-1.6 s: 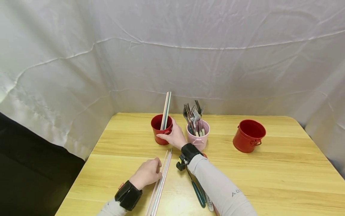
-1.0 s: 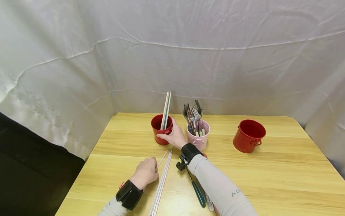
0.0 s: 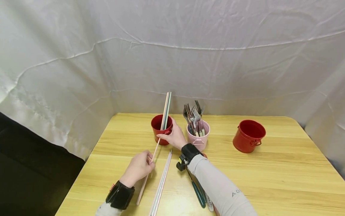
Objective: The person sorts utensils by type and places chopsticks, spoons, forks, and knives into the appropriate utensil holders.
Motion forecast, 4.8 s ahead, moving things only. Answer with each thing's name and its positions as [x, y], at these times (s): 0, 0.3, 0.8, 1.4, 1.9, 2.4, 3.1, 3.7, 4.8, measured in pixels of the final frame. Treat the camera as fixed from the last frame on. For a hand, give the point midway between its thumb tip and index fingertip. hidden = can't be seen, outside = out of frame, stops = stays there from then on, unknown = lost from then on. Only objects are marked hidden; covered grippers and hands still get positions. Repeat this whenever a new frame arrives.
pale pink chopstick: [149, 172] [147, 170] [146, 146] [141, 120] [142, 111] [156, 118] [173, 123] stops
pale green chopstick: [161, 183] [161, 183] [161, 183] [161, 183] [161, 183] [161, 183] [161, 183] [161, 183] [154, 178]
pink chopstick: [163, 184] [163, 184] [163, 184] [163, 184] [163, 184] [163, 184] [163, 184] [163, 184] [155, 179]
left hand: [154, 163] [152, 160] [147, 139] [143, 119] [144, 111] [154, 117] [157, 136] [165, 162] [161, 169]

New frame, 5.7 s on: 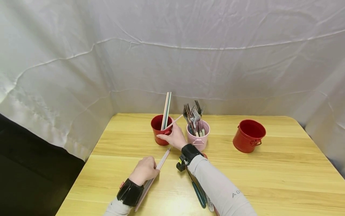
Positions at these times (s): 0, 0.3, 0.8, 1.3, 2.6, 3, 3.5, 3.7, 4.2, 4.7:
pale green chopstick: [153, 179] [153, 179] [151, 176] [150, 174] [138, 138] [135, 119] [139, 113] [145, 115] [153, 114] [174, 120]
left hand: [158, 171] [158, 173] [156, 170] [155, 166] [142, 134] [139, 120] [145, 114] [150, 115] [157, 117] [156, 125]

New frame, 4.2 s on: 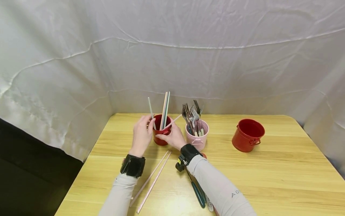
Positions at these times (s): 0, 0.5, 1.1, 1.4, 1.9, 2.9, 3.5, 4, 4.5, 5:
pale green chopstick: [152, 114] [173, 120] stops
pale pink chopstick: [150, 178] [150, 178] [150, 178] [150, 178] [150, 178] [150, 176] [149, 175] [146, 169] [141, 165] [136, 163]
left hand: [155, 117] [155, 125] [156, 142] [156, 152] [155, 166] [153, 171] [149, 175] [147, 170] [144, 164] [139, 163]

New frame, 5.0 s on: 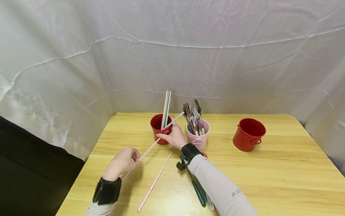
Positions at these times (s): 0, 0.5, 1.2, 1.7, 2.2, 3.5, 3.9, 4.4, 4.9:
pale pink chopstick: [137, 162] [139, 155] [141, 121] [135, 109] [152, 112] [161, 112] stops
left hand: [140, 162] [141, 153] [142, 125] [142, 113] [154, 117] [156, 136] [157, 148] [161, 166] [162, 173]

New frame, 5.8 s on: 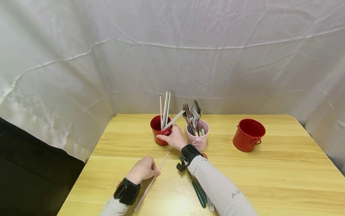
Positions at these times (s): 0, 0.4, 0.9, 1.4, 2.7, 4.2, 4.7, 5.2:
pink chopstick: [153, 181] [152, 177] [147, 174] [141, 168] [140, 120] [157, 116] [153, 112] [153, 112]
left hand: [158, 174] [156, 174] [151, 170] [145, 164] [143, 122] [157, 118] [154, 124] [156, 137]

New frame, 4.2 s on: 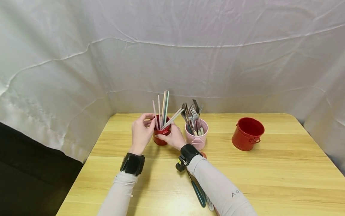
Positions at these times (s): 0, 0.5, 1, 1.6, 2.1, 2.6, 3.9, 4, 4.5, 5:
bunch of colorful spoons: [198, 191] [198, 191] [198, 191] [198, 191] [198, 191] [198, 191] [196, 178] stops
left hand: [155, 117] [153, 124] [155, 136] [164, 152] [180, 167] [194, 176] [206, 180] [205, 180] [203, 181] [203, 178]
right hand: [162, 127] [162, 127] [163, 127] [174, 139] [192, 151] [230, 136] unknown

